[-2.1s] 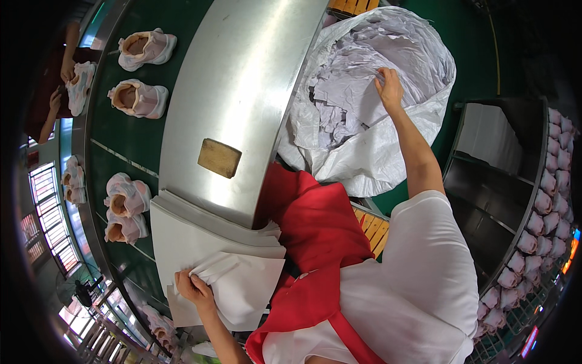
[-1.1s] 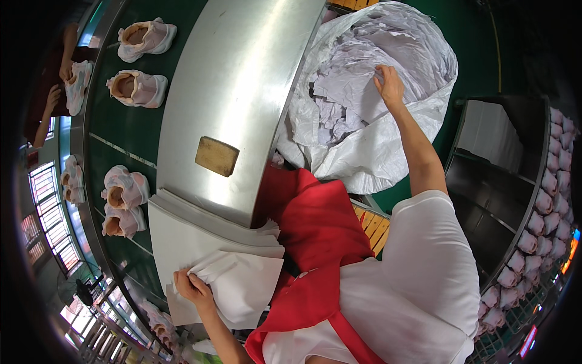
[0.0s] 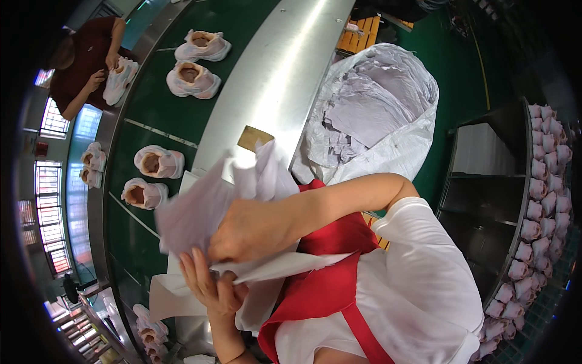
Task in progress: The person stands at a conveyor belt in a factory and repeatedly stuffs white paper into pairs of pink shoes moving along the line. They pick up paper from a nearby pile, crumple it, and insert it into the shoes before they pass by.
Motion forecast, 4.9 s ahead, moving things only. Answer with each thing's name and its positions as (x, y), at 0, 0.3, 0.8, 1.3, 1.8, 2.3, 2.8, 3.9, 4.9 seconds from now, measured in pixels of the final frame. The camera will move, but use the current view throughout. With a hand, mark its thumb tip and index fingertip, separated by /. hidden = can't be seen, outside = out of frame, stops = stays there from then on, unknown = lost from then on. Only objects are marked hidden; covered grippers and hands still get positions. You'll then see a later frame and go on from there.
white stuffing paper: (241, 278) (220, 281) (214, 317) (187, 268) (234, 293) (179, 245) (169, 256) (154, 167) hidden
pale lilac tissue paper: (214, 200) (199, 232) hidden hidden hidden hidden hidden hidden hidden
pink sneaker: (145, 194) (145, 194) (145, 194) (145, 194) (145, 194) (145, 194) (145, 194) (171, 165) (160, 163)
left hand: (225, 274)/(219, 273) (165, 294)/(157, 286) (151, 320)/(132, 278) (180, 290)/(192, 248) (202, 248)/(218, 227) (185, 253)/(172, 232) (143, 248)/(146, 240) (144, 159)/(146, 159) (155, 175)/(140, 171)
right hand: (227, 247)/(219, 241) (183, 255)/(155, 233) (217, 320)/(175, 286) (206, 282)/(183, 291) (257, 308)/(246, 319) (202, 262)/(163, 220) (196, 274)/(168, 244) (161, 178)/(161, 165) (162, 155)/(153, 147)

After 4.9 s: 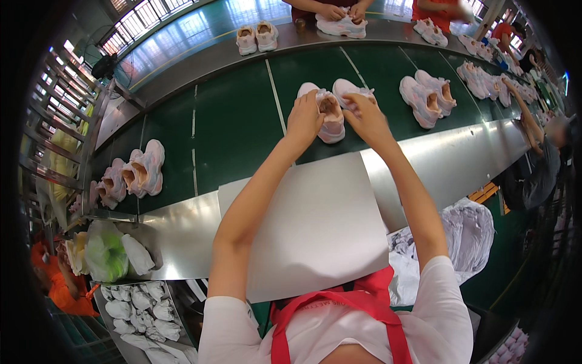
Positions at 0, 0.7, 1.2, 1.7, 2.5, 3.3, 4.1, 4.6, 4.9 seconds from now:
brown rectangular block: hidden (366, 192) (389, 180) (398, 195) stops
white stuffing paper: hidden (310, 223) (322, 251) (313, 250) (304, 252) (313, 254) (338, 250) (369, 195) (383, 219)
pale lilac tissue paper: hidden hidden hidden (441, 238) (426, 237) (471, 231) (254, 215) hidden hidden
pink sneaker: (326, 114) (364, 102) stops
left hand: (326, 118)/(320, 100) (330, 217)/(337, 211) (322, 219)/(322, 217) (306, 212)/(308, 212) (299, 210)/(293, 209) (308, 220)/(314, 219) (317, 209)/(318, 184) (364, 237)/(323, 176) (355, 242)/(341, 195)
right hand: (349, 117)/(350, 104) (365, 198)/(367, 189) (383, 182)/(390, 172) (435, 235)/(435, 234) (436, 250)/(439, 249) (466, 237)/(466, 235) (376, 273)/(416, 203) (346, 220)/(352, 194) (370, 226)/(382, 197)

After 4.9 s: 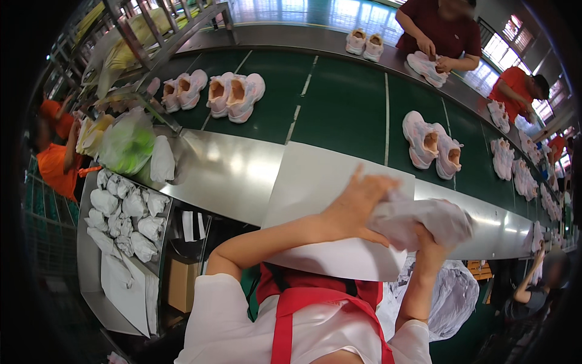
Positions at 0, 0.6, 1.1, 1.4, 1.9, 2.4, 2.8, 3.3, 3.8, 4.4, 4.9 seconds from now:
brown rectangular block: (421, 225) (421, 225) (421, 225) (421, 225) (421, 225) (419, 224) (418, 221) (393, 207) (425, 220) (422, 230) (422, 230)
white stuffing paper: (420, 223) (391, 222) (382, 187) (373, 192) (389, 181) (192, 154) (181, 160) stops
white stuffing paper: hidden hidden hidden hidden hidden hidden (335, 214) (332, 211) (331, 237) (317, 232) (307, 228)
left hand: (388, 234)/(397, 189) (389, 186)/(396, 198) (387, 186)/(381, 169) (384, 168)/(381, 167) (386, 184)/(368, 152) (199, 156)/(183, 149) (251, 139)/(245, 126) (364, 209)/(379, 203) (359, 205)/(362, 206) (347, 195)/(348, 195) (343, 191)/(342, 191)
right hand: (412, 221)/(433, 200) (382, 228)/(404, 214) (367, 216)/(407, 183) (355, 216)/(377, 192) (369, 211)/(394, 189) (426, 224)/(439, 215) (414, 223)/(428, 218) (388, 217)/(394, 211) (422, 221)/(434, 215) (419, 299)/(424, 301) (418, 299)/(422, 300)

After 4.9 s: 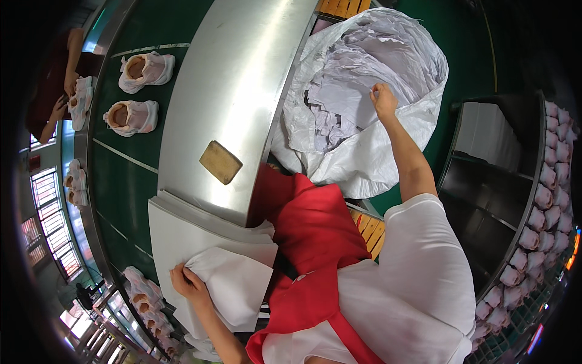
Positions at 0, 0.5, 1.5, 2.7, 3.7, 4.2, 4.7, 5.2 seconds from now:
white stuffing paper: (226, 287) (229, 286) (222, 321) (184, 322) (163, 305) (174, 302) (160, 277) (148, 254)
pale lilac tissue paper: (350, 102) (350, 101) (160, 300) hidden hidden hidden hidden hidden
pair of pink sneakers: (142, 291) (142, 291) (142, 291) (142, 291) (142, 291) (142, 291) (143, 287) (141, 241)
left hand: (183, 268)/(184, 265) (184, 268)/(186, 265) (178, 327)/(180, 331) (180, 321)/(182, 279) (163, 320)/(153, 306) (149, 313)/(153, 303) (136, 286)/(137, 288) (137, 244)/(135, 247)
right hand: (372, 95)/(374, 90) (377, 94)/(379, 90) (188, 323)/(179, 313) (193, 336)/(185, 344) (187, 317)/(150, 310) (194, 314)/(162, 296) (181, 285)/(157, 276) (164, 263)/(145, 253)

